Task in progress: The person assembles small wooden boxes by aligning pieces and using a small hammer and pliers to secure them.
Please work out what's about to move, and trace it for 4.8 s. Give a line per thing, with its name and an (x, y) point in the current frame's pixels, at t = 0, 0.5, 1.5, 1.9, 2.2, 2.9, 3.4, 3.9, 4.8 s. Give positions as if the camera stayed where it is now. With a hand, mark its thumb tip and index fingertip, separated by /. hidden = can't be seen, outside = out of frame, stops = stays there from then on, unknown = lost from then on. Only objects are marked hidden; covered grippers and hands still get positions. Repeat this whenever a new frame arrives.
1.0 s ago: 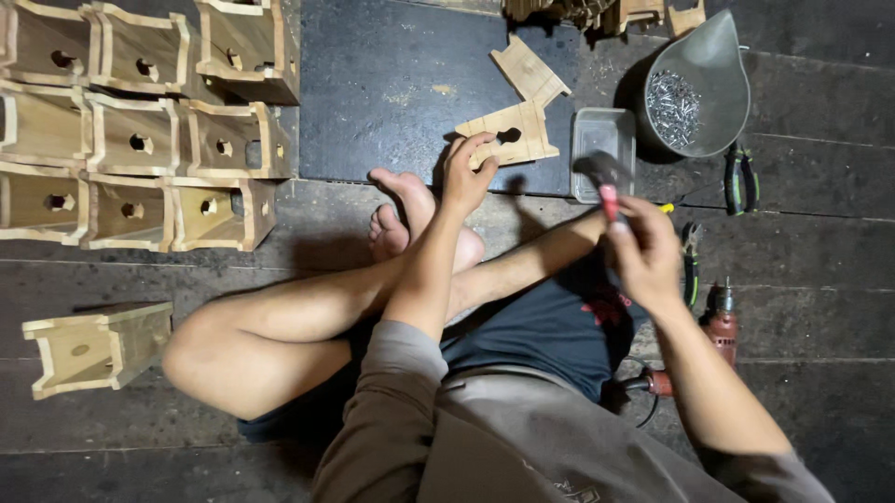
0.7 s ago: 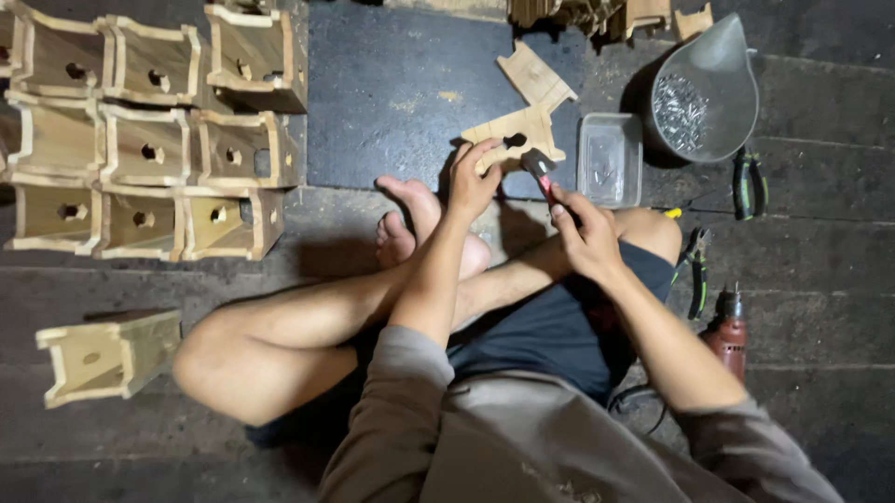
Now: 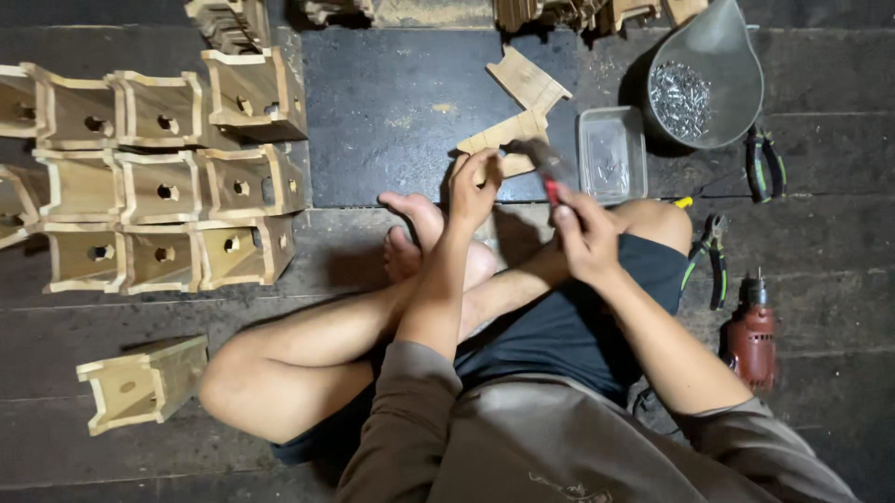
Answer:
small claw hammer with red handle: (550, 184) (545, 177) (547, 176) (544, 195) (585, 208) (578, 203) (706, 303) (687, 307) (687, 307)
partly assembled wooden box: (506, 144) (511, 139) (514, 134) (509, 143) (509, 148) (514, 157) (515, 177) (534, 175) (428, 194)
flat wooden panel with keyhole cutout: (529, 80) (529, 80) (529, 80) (529, 80) (529, 80) (529, 80) (529, 80) (529, 80) (491, 100)
left hand: (497, 174)/(497, 151) (499, 173)/(497, 149) (496, 170)/(494, 149) (501, 173)/(494, 152) (500, 171)/(496, 149) (505, 172)/(489, 145) (493, 173)/(482, 143) (533, 184)/(490, 134) (453, 249)/(399, 178)
right hand: (563, 206)/(555, 190) (560, 207)/(553, 192) (554, 207)/(546, 196) (556, 216)/(551, 211) (590, 236)/(583, 225) (591, 216)/(586, 201) (703, 311)/(714, 303) (540, 213)/(543, 198) (487, 108)/(499, 70)

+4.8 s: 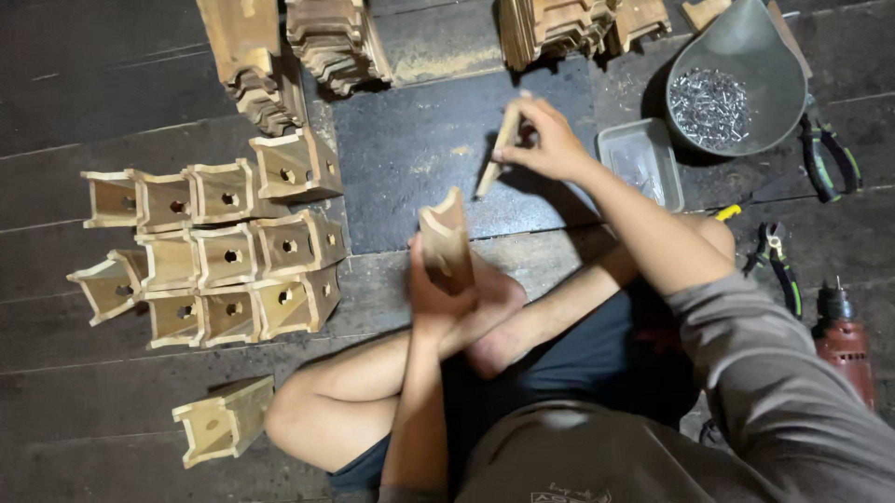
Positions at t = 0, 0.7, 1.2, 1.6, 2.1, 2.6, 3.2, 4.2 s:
partly assembled wooden box: (446, 245) (517, 199) (510, 199) (507, 199) stops
flat wooden panel with keyhole cutout: (499, 148) (519, 188) (514, 186) (510, 186) stops
left hand: (475, 294)/(418, 233) (514, 228)/(518, 160) (499, 221)/(479, 187) (477, 222)/(471, 211) (471, 223)/(465, 213) (512, 220)/(516, 207) stops
right hand: (496, 156)/(504, 119) (532, 212)/(549, 175) (545, 207)/(547, 188) (547, 207)/(546, 194) (546, 210)/(545, 200) (549, 209)/(548, 200) (634, 189)/(636, 188) (560, 208)/(543, 206)

